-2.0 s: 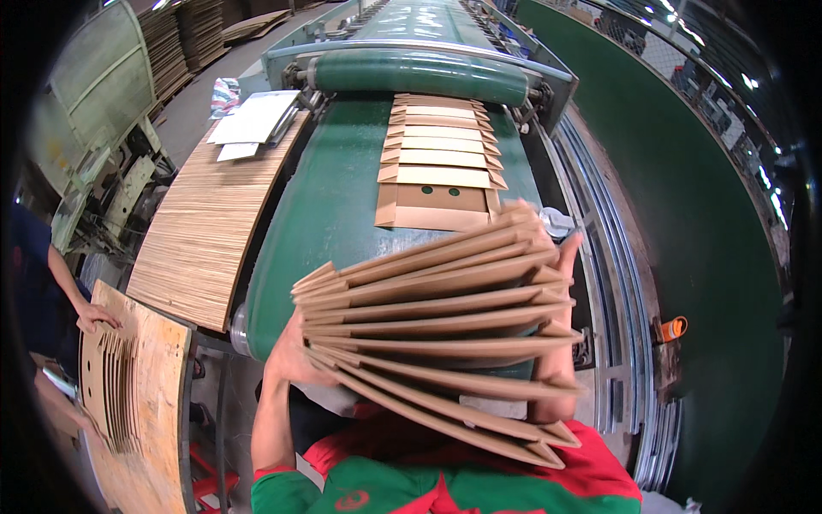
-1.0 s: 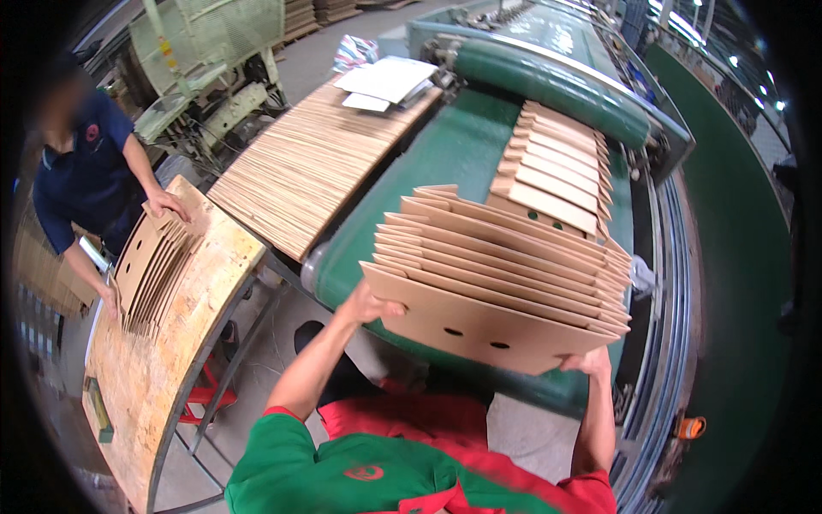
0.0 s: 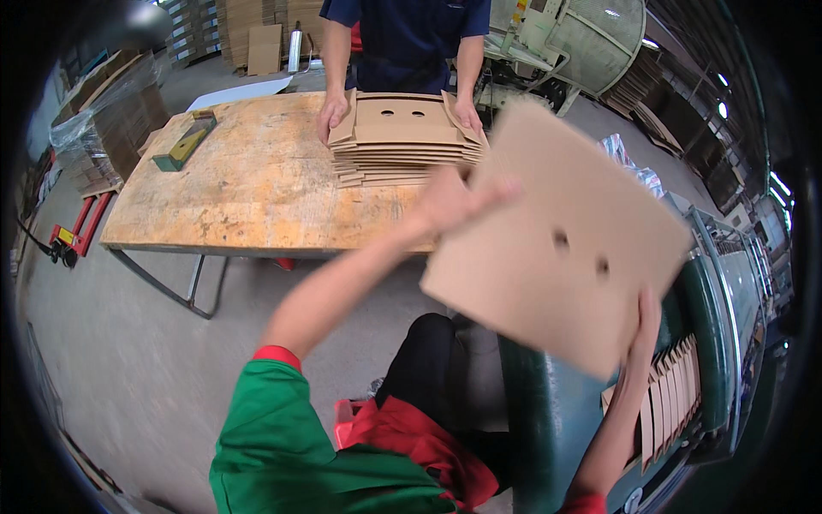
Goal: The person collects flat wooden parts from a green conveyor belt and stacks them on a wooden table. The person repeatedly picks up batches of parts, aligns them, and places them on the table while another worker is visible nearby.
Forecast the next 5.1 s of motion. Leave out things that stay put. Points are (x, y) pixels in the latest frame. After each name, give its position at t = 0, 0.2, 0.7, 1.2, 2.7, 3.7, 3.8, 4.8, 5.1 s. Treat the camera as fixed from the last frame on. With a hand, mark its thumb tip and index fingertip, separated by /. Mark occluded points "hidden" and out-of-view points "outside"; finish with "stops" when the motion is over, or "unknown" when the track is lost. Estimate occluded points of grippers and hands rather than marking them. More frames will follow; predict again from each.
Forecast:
stack of folded brown cardboard boxes: (559, 240) (460, 91) (412, 102) (392, 102) (720, 161) stops
left hand: (513, 192)/(483, 189) (390, 39)/(390, 57) (317, 73)/(326, 81) (322, 59)/(325, 71) (634, 402)/(653, 401) (666, 396)/(675, 392) (666, 392)/(672, 390) (676, 390)/(678, 389) (673, 385)/(672, 386)
right hand: (645, 295)/(633, 280) (555, 95)/(544, 107) (455, 77)/(469, 84) (434, 79)/(444, 68) (635, 438)/(650, 429) (639, 436)/(656, 423) (640, 436)/(655, 424) (661, 431)/(674, 416) (654, 438)/(672, 422)

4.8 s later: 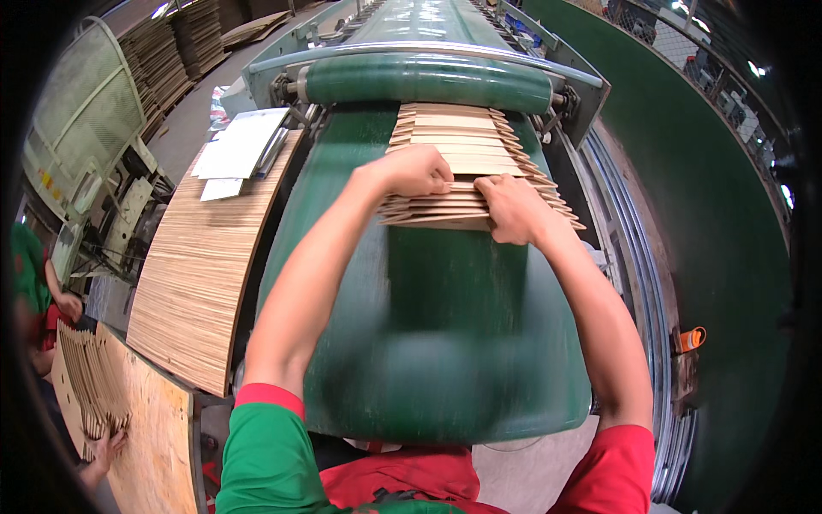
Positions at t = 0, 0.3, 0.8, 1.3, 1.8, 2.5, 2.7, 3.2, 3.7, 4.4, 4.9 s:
stack of folded brown cardboard boxes: (469, 197) (465, 211) (465, 206) (464, 197) (462, 203) (473, 251) (472, 380) (447, 346) (436, 345) (419, 368) (387, 400)
left hand: (441, 186)/(446, 176) (432, 188)/(437, 184) (433, 172)/(436, 167) (437, 164)/(444, 158) (427, 167)/(436, 164) (430, 231)/(433, 224) (435, 344)/(426, 330) (490, 338)/(473, 282) (472, 253)/(448, 248) (375, 391)/(305, 266) (360, 419)/(305, 315)
right hand: (495, 225)/(484, 194) (497, 246)/(489, 208) (497, 223)/(486, 178) (491, 210)/(485, 172) (490, 220)/(484, 180) (507, 286)/(498, 246) (513, 401)/(506, 363) (483, 371)/(480, 255) (474, 381)/(472, 253) (480, 374)/(457, 280) (450, 398)/(405, 293)

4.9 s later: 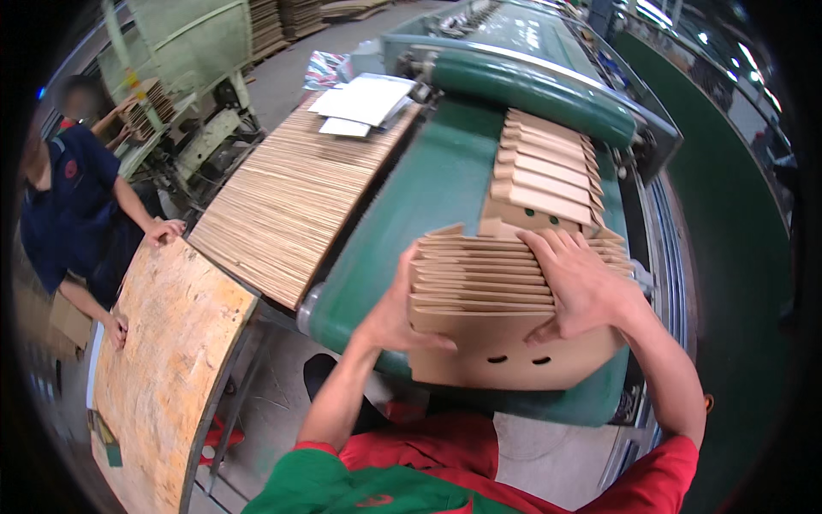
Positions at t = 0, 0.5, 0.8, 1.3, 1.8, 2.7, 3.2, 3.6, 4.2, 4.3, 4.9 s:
stack of folded brown cardboard boxes: (507, 306) (128, 341) (121, 362) (164, 336) (199, 329) stops
stack of folded brown cardboard boxes: (546, 173) (546, 173) (546, 173) (546, 173) (541, 208) (546, 183) (535, 189) (535, 191) (540, 196) stops
left hand: (455, 340)/(436, 234) (180, 378)/(111, 352) (176, 424)/(134, 377) (166, 404)/(126, 377) (407, 355)/(404, 335) (430, 361)/(431, 355) (408, 366)/(408, 363) (405, 353)/(402, 343) (413, 366)/(401, 338) (411, 371)/(400, 344) (410, 374)/(401, 347)
right hand: (538, 333)/(530, 231) (203, 286)/(160, 272) (177, 354)/(148, 345) (258, 368)/(245, 357) (543, 261)/(538, 231) (554, 216)/(554, 204) (536, 223)/(539, 208) (533, 224)/(537, 207) (535, 233)/(535, 208) stops

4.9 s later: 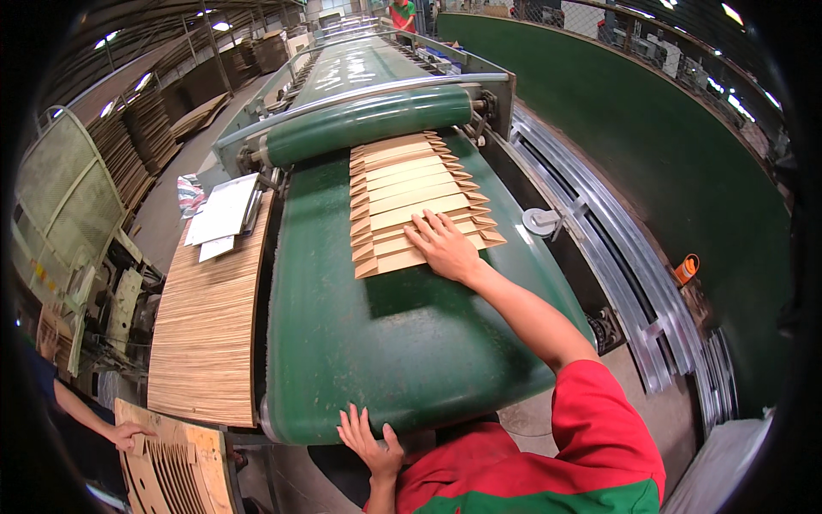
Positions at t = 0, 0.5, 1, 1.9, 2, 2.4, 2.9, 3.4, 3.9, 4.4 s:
stack of folded brown cardboard boxes: (416, 209) (414, 211) (412, 217) (406, 205) (407, 202) (403, 195) (408, 195) (406, 195) (402, 194) (417, 216)
left hand: (386, 428)/(363, 410) (394, 441)/(370, 427) (391, 440)/(372, 426) (382, 398)/(380, 389) (384, 393)/(382, 384) (375, 381)/(374, 373) (337, 233)/(337, 221) (375, 177)/(368, 169) (373, 172)/(367, 183) (383, 208)/(377, 187)
right hand: (422, 246)/(409, 225) (427, 246)/(411, 225) (437, 253)/(431, 235) (442, 233)/(413, 187) (438, 219)/(412, 176) (441, 221)/(412, 182) (435, 216)/(417, 195) (426, 201)/(406, 168) (426, 202)/(422, 177) (447, 239)/(432, 211)

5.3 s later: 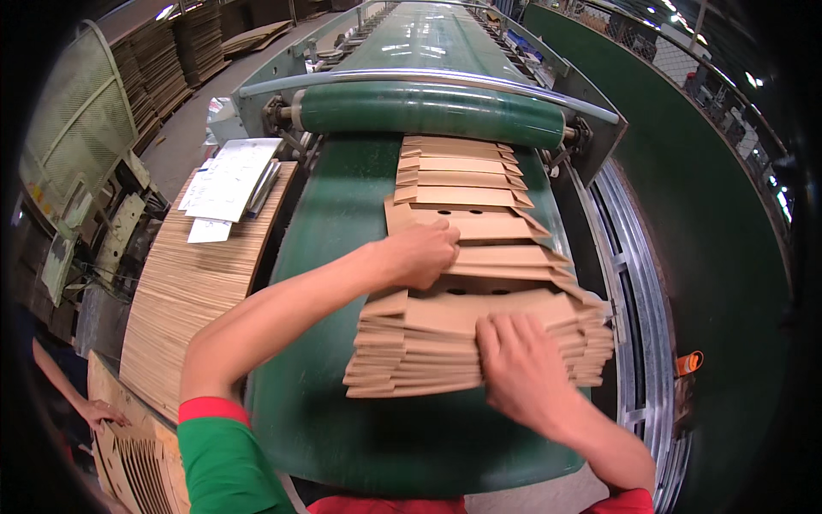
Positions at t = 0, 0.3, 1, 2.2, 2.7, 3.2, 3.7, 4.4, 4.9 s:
stack of folded brown cardboard boxes: (473, 328) (458, 475) (374, 426) (331, 458) outside outside outside outside outside
left hand: (434, 267)/(442, 255) (399, 422)/(407, 403) (425, 388)/(422, 330) (355, 469)/(250, 417) outside outside outside outside outside
right hand: (499, 371)/(490, 330) (477, 493)/(474, 461) (466, 458)/(442, 388) (423, 481)/(359, 401) outside/(328, 478) outside/(322, 507) outside/(322, 504) outside outside

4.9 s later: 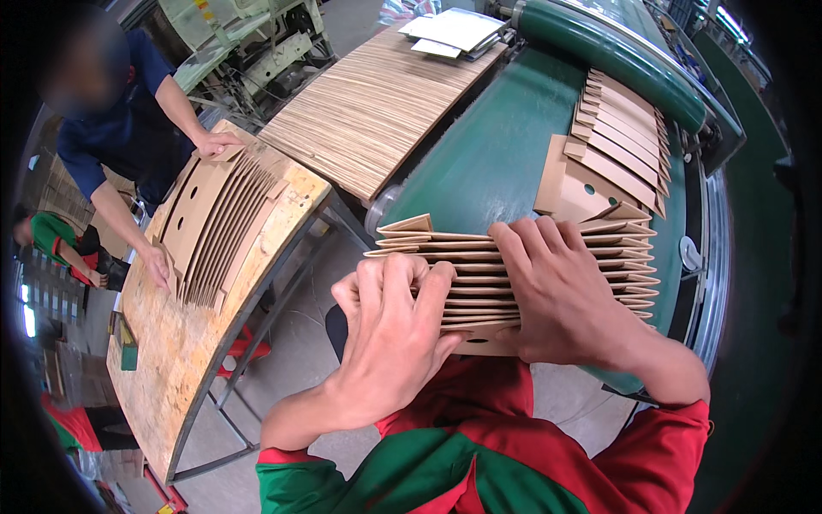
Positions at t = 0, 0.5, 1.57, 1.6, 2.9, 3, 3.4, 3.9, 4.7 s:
stack of folded brown cardboard boxes: (511, 280) (465, 313) (143, 206) (145, 207) (178, 202) stops
batch of overlapping folded cardboard boxes: (610, 152) (610, 152) (610, 152) (610, 152) (612, 202) (615, 197) (615, 176) stops
left hand: (447, 339)/(444, 269) (443, 354)/(426, 272) (111, 301)/(101, 294) (110, 290)/(94, 281) (553, 263)/(545, 219) (554, 245)/(544, 212) (566, 211)/(545, 177) (589, 202)/(600, 180) (585, 217)/(606, 178)
right hand: (522, 311)/(504, 234) (478, 337)/(473, 260) (148, 169)/(201, 173) (150, 170)/(200, 179) (583, 296)/(607, 271) (584, 293)/(606, 258) (615, 236)/(624, 206) (617, 230)/(624, 197) (617, 243)/(620, 221)

